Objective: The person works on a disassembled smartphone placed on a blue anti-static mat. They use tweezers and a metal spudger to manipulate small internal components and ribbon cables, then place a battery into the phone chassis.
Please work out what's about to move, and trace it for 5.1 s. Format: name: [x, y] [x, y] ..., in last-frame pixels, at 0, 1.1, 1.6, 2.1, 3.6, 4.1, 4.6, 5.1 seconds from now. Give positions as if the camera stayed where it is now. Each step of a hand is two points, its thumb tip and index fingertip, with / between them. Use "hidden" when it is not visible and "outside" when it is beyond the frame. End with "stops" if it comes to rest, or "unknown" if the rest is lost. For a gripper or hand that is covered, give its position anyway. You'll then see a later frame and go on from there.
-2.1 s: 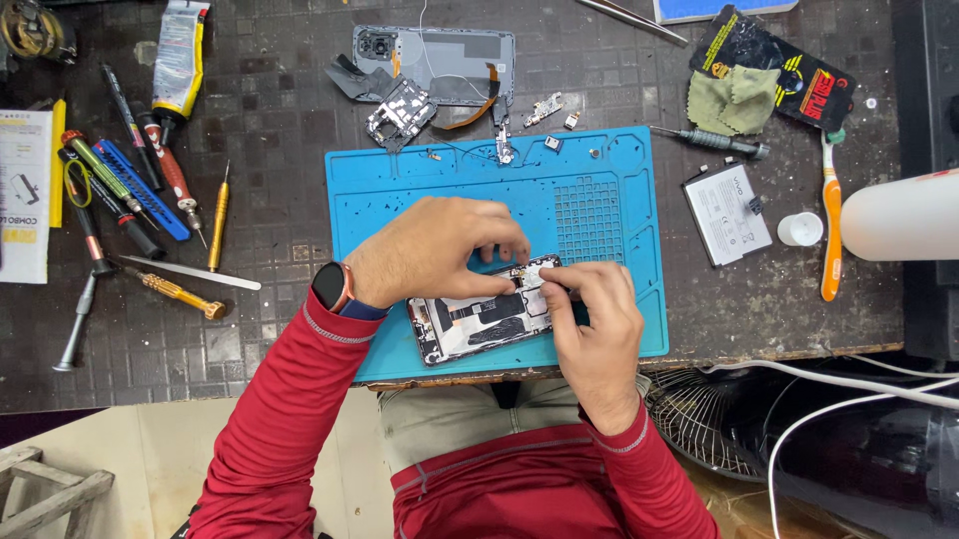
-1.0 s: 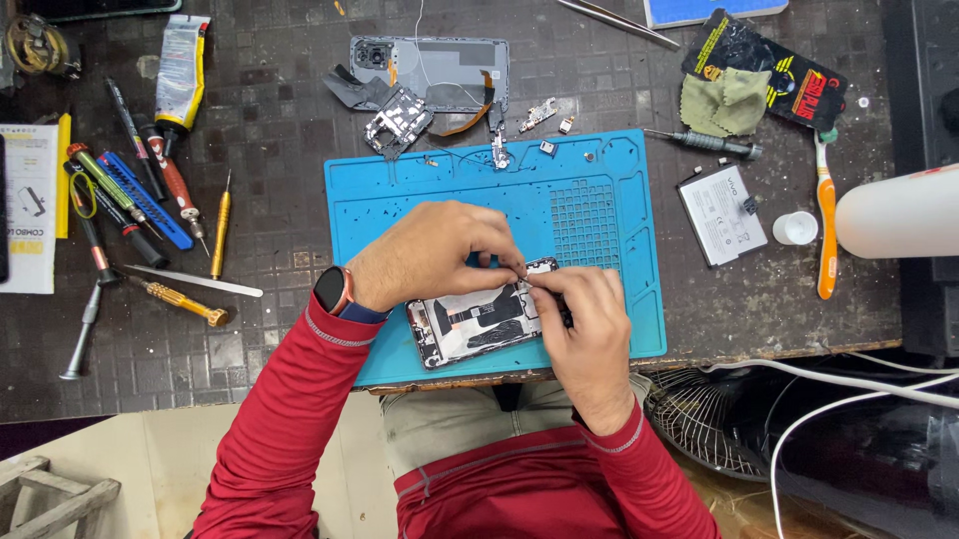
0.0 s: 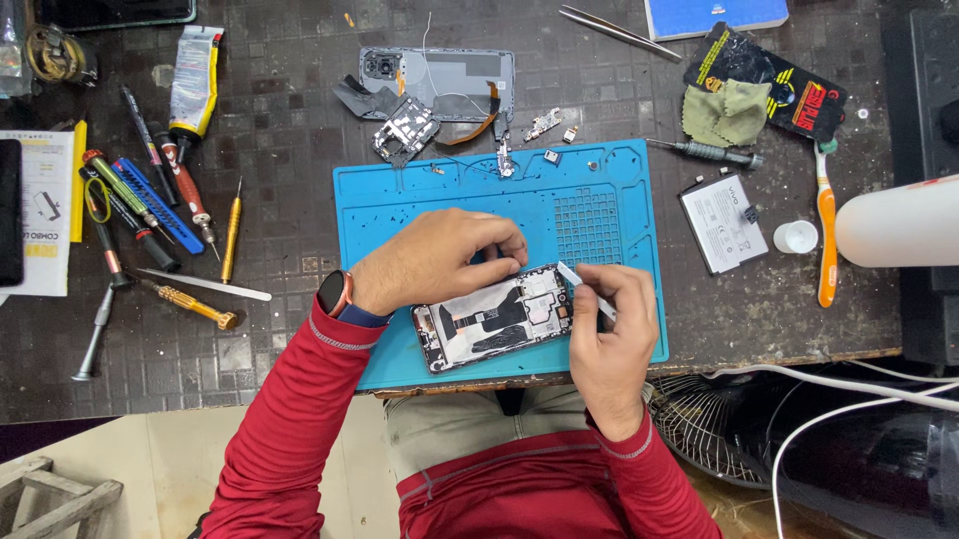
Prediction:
opened smartphone chassis: [491, 317] [501, 318] [504, 310] [476, 298] [512, 295] [510, 300] [522, 287] [523, 292]
thin flat metal pry blade: [593, 298] [636, 299] [594, 289] [609, 293] [619, 307] [588, 324] [580, 323] [578, 326]
left hand: [512, 268]/[516, 260] [469, 369]/[453, 294] [471, 347]/[480, 266] [431, 274]/[399, 214] [539, 313]/[533, 253] [475, 360]/[471, 273] [484, 338]/[498, 262] [484, 338]/[498, 262]
right hand: [585, 287]/[586, 273] [612, 290]/[628, 288] [575, 290]/[583, 284] [624, 289]/[624, 286] [621, 309]/[637, 301] [575, 327]/[595, 317] [563, 326]/[580, 315] [560, 324]/[575, 316]

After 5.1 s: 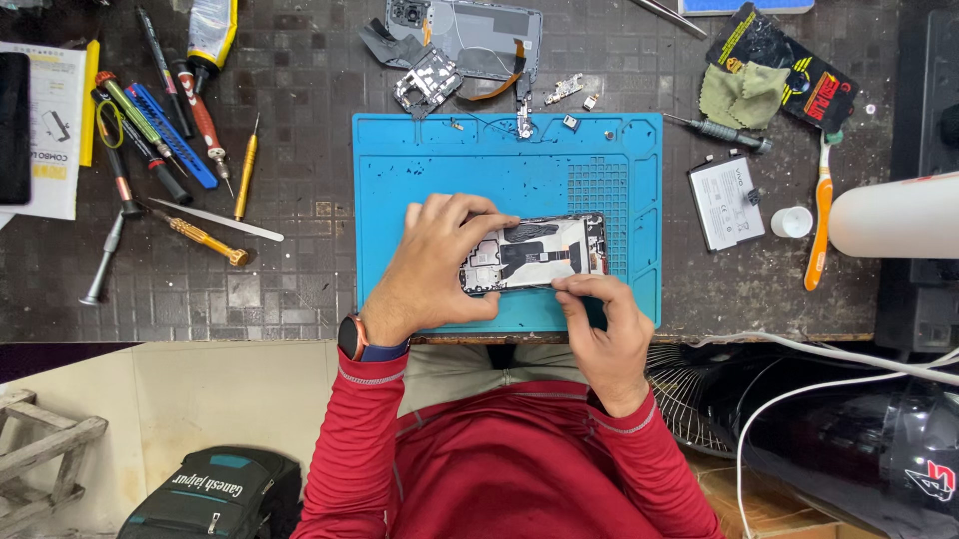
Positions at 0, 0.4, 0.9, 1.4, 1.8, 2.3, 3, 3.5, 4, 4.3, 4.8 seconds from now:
thin flat metal pry blade: [581, 292] [580, 294] [555, 302] [547, 310] [546, 314] [578, 298] [575, 299] stops
left hand: [489, 296]/[510, 222] [489, 296]/[511, 224] [491, 296]/[513, 225] [491, 296]/[515, 224] [492, 295]/[516, 223] [492, 295]/[514, 223] [501, 295]/[518, 209] [526, 303]/[524, 284] [532, 292]/[528, 285] stops
right hand: [563, 289]/[580, 282] [562, 291]/[578, 287] [557, 302]/[559, 302] [553, 318]/[555, 319] [549, 331]/[549, 325] [574, 297]/[588, 308] [574, 302]/[576, 294] [567, 299]/[569, 289] stops

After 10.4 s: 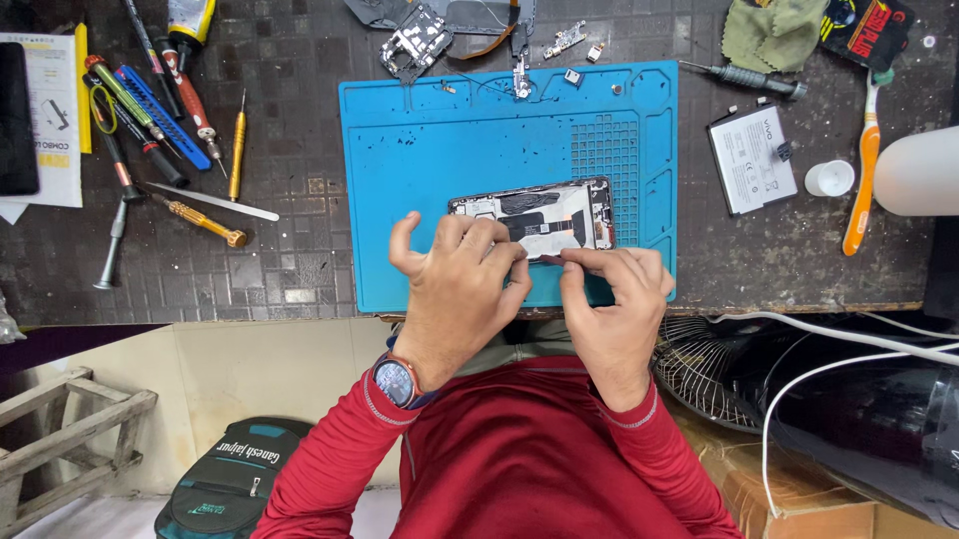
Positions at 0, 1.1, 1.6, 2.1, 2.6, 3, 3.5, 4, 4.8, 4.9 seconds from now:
left hand: [519, 260]/[512, 258] [530, 259]/[527, 264] [527, 260]/[522, 259] [507, 273]/[503, 255] [496, 272]/[505, 260] [520, 264]/[523, 257] [530, 257]/[522, 254] [510, 256]/[516, 254] [513, 251]/[512, 249] [518, 245]/[513, 245]

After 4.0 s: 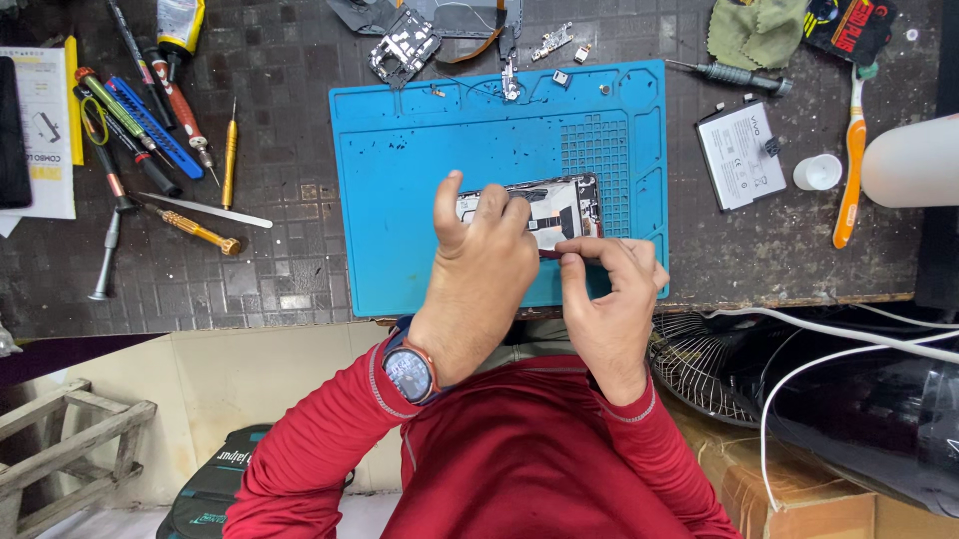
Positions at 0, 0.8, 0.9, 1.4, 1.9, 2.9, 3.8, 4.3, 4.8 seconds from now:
opened smartphone chassis: [523, 216] [521, 218] [520, 217] [522, 223] [514, 241] [472, 247] [483, 243] stops
thin flat metal pry blade: [569, 256] [569, 254] [570, 253] [621, 240] [663, 171] [664, 164] stops
long steel tweezers: hidden hidden hidden hidden outside outside [631, 230] [568, 266] [558, 267]
left hand: [502, 255]/[508, 252] [505, 250]/[505, 248] [510, 244]/[505, 244] [479, 284]/[441, 188] [479, 295]/[448, 199] [400, 171]/[480, 137] [419, 173]/[486, 137] [427, 179]/[482, 136] [418, 188]/[471, 136]
right hand: [567, 258]/[562, 251] [570, 255]/[566, 247] [571, 255]/[569, 246] [616, 245]/[619, 238] [667, 143]/[688, 113] outside [572, 225]/[584, 212] [518, 264]/[532, 253] [512, 266]/[526, 255]

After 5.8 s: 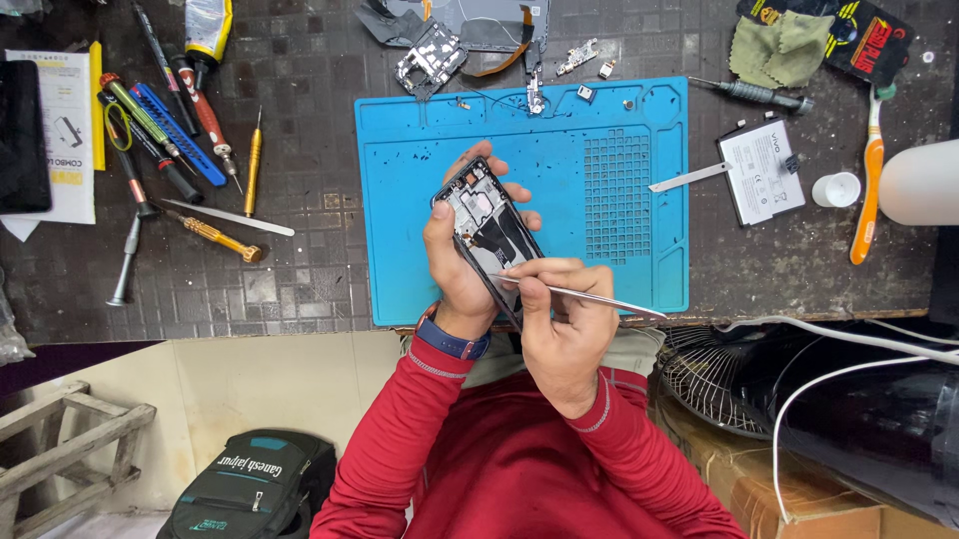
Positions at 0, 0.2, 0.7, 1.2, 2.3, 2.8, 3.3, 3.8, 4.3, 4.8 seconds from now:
long steel tweezers: [578, 295] [578, 293] [574, 292] [561, 313] [564, 309] [557, 319] [557, 318] [564, 316] [588, 280] [529, 247]
right hand: [525, 279]/[551, 280] [524, 279]/[548, 273] [522, 285]/[543, 272] [512, 293]/[537, 289] [513, 293]/[546, 291] [501, 301]/[530, 290] [501, 300]/[534, 295] [511, 294]/[543, 296] [537, 274]/[538, 263] [505, 283]/[505, 275]

